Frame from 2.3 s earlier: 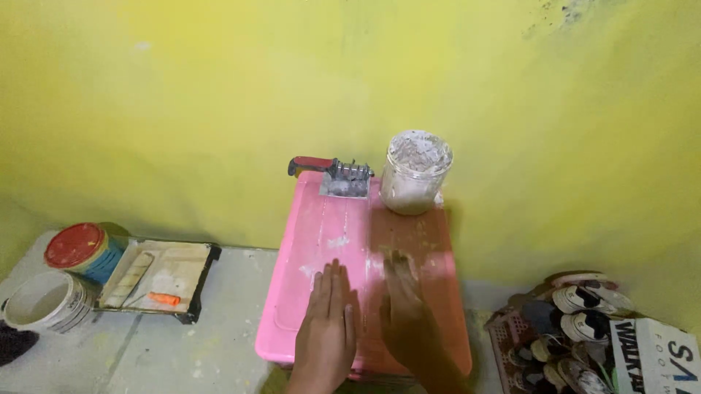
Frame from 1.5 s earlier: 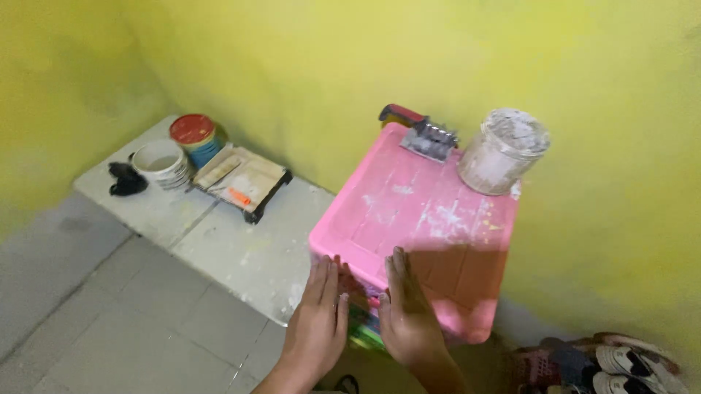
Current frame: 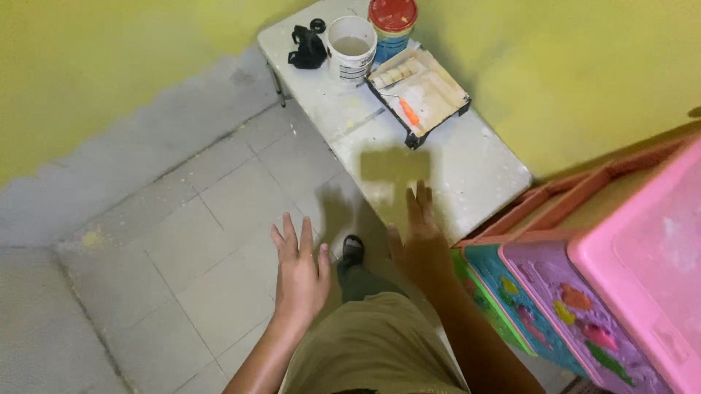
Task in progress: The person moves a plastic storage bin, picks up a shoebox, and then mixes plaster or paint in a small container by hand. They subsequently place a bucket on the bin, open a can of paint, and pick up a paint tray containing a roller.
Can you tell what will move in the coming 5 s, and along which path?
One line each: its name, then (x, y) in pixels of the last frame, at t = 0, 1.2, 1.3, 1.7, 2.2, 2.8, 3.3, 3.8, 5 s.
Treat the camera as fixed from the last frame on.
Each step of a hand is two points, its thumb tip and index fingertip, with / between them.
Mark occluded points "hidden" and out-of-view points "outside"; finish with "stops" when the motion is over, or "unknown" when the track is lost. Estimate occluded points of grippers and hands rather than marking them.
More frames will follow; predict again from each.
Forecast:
open white plastic bucket: (352, 49) (352, 49) (352, 49) (352, 49) (352, 49) (339, 63) (329, 51) (327, 33) (405, 183)
left hand: (324, 253)/(307, 225) (287, 118)/(285, 98) (296, 112)/(297, 95) (317, 102)/(319, 89) (332, 80)/(337, 63) (327, 92)/(333, 84) (310, 79)/(317, 74) (303, 66)/(310, 60) (347, 201)/(355, 206)
right hand: (389, 232)/(411, 191) (335, 106)/(344, 77) (333, 107)/(340, 79) (344, 100)/(352, 82) (340, 87)/(345, 70) (342, 94)/(342, 85) (325, 90)/(327, 80) (323, 76)/(323, 64) (361, 235)/(376, 224)

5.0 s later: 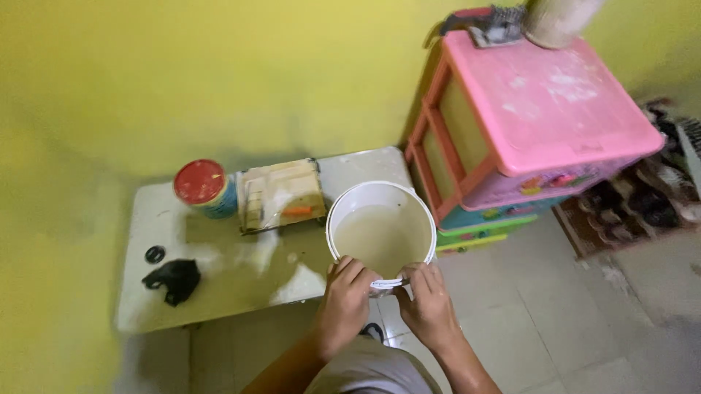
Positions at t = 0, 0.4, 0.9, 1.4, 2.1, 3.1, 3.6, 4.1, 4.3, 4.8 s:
open white plastic bucket: (380, 233) (453, 241) (514, 203) (574, 174) (603, 134) (580, 101) (574, 91) (557, 64) (556, 60) (550, 52)
left hand: (367, 285)/(377, 280) (424, 286)/(437, 284) (477, 249)/(495, 246) (556, 224)/(581, 212) (611, 184)/(636, 165) (581, 132)/(598, 111) (579, 117)/(593, 98) (572, 90)/(587, 61) (578, 98)/(591, 62) (557, 98)/(570, 65)
right hand: (396, 288)/(400, 272) (451, 302)/(466, 288) (502, 268)/(523, 256) (580, 232)/(607, 214) (627, 191)/(658, 166) (591, 149)/(615, 122) (601, 128)/(620, 100) (584, 96)/(602, 64) (582, 94)/(606, 62) (574, 82)/(618, 39)

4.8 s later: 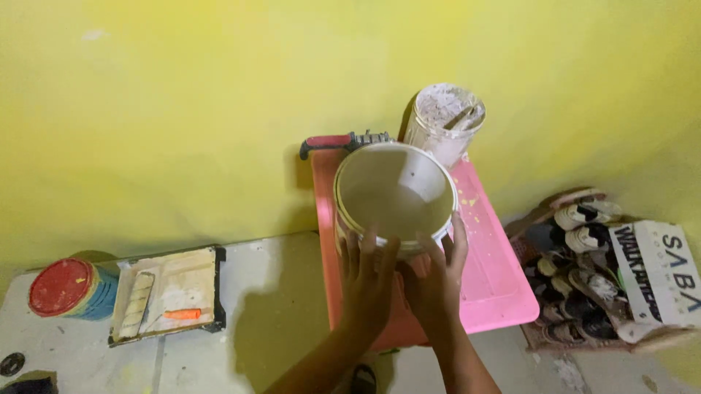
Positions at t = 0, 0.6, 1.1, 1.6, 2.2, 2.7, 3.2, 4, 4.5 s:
open white plastic bucket: (394, 200) (380, 184) (381, 189) (392, 195) (392, 195) (392, 195) (392, 195) hidden hidden
left hand: (388, 269)/(393, 238) (378, 247)/(380, 217) (376, 272)/(366, 238) (343, 347)/(321, 312) outside outside outside outside outside
right hand: (397, 259)/(424, 232) (384, 238)/(406, 209) (394, 253)/(415, 220) (381, 309)/(392, 271) outside/(302, 361) outside outside outside outside

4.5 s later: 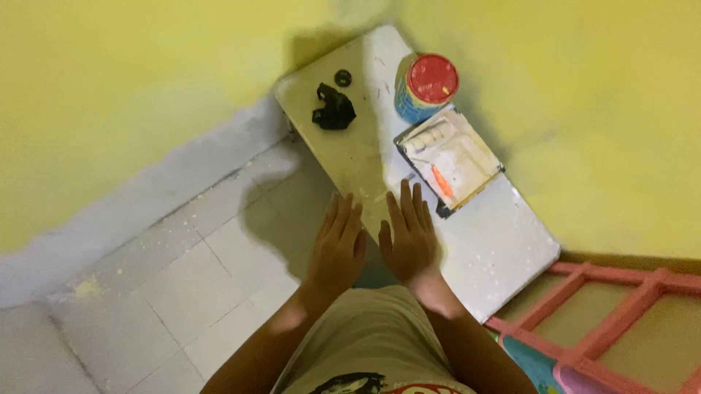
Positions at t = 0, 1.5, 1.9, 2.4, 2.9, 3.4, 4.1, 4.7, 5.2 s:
blue paint can with red lid: (427, 86) (427, 86) (427, 86) (408, 100) (393, 92) (365, 76) (369, 103) (389, 186) (409, 281)
left hand: (364, 232)/(359, 204) (397, 98)/(398, 87) (396, 107)/(391, 109) (388, 104)/(379, 106) (370, 97)/(363, 100) (344, 82)/(341, 86) (345, 105)/(343, 107) (348, 200)/(352, 167) (354, 271)/(369, 280)
right hand: (385, 222)/(390, 193) (411, 97)/(419, 89) (411, 107)/(413, 113) (405, 117)/(402, 119) (389, 112)/(381, 117) (365, 97)/(363, 112) (344, 124)/(355, 114) (355, 218)/(364, 210) (359, 305)/(369, 307)

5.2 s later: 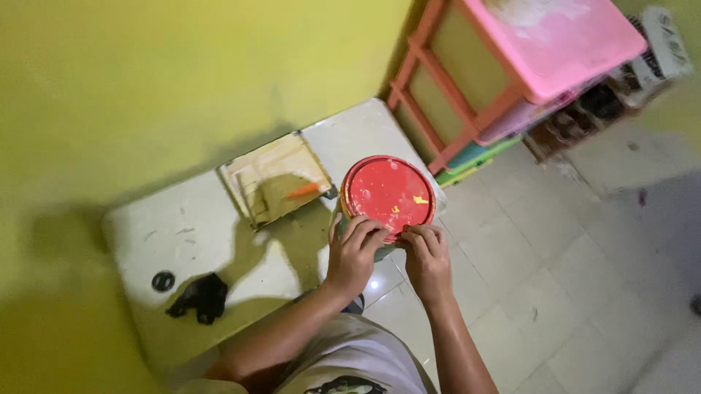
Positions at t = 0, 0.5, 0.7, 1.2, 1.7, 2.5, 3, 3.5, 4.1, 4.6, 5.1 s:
blue paint can with red lid: (386, 201) (432, 214) (458, 217) (542, 210) (601, 204) (656, 123) (672, 95) (677, 58) (623, 35) (600, 10) outside
left hand: (374, 243)/(383, 232) (403, 244)/(415, 242) (421, 244)/(436, 243) (499, 235)/(519, 231) (566, 231)/(588, 231) (641, 147)/(659, 143) (673, 111)/(688, 106) outside (694, 50)/outside (690, 4)/outside outside
right hand: (401, 242)/(403, 234) (429, 260)/(434, 252) (449, 263)/(457, 255) (525, 255)/(546, 245) (605, 248)/(624, 241) (664, 159)/(685, 151) (696, 120)/outside outside outside (692, 4)/outside outside

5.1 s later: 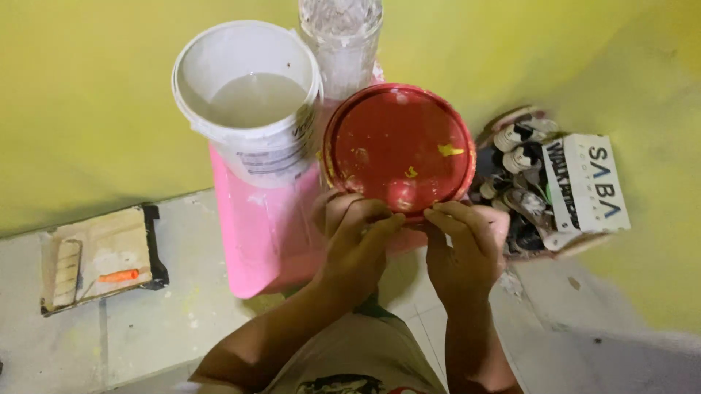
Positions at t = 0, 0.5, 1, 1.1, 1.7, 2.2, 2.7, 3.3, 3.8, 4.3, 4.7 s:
blue paint can with red lid: (399, 153) (379, 120) (363, 100) (363, 100) (379, 93) (379, 93) (379, 93) (379, 93) hidden hidden hidden
left hand: (398, 231)/(399, 218) (404, 165)/(412, 147) (393, 136)/(402, 117) (395, 137)/(402, 113) (395, 172)/(376, 136) (337, 287)/(308, 262) outside outside outside outside outside
right hand: (426, 215)/(430, 211) (438, 145)/(445, 137) (437, 117)/(435, 108) (438, 117)/(435, 107) (435, 127)/(444, 105) (363, 245)/(349, 223) (275, 388)/(247, 362) outside outside outside outside

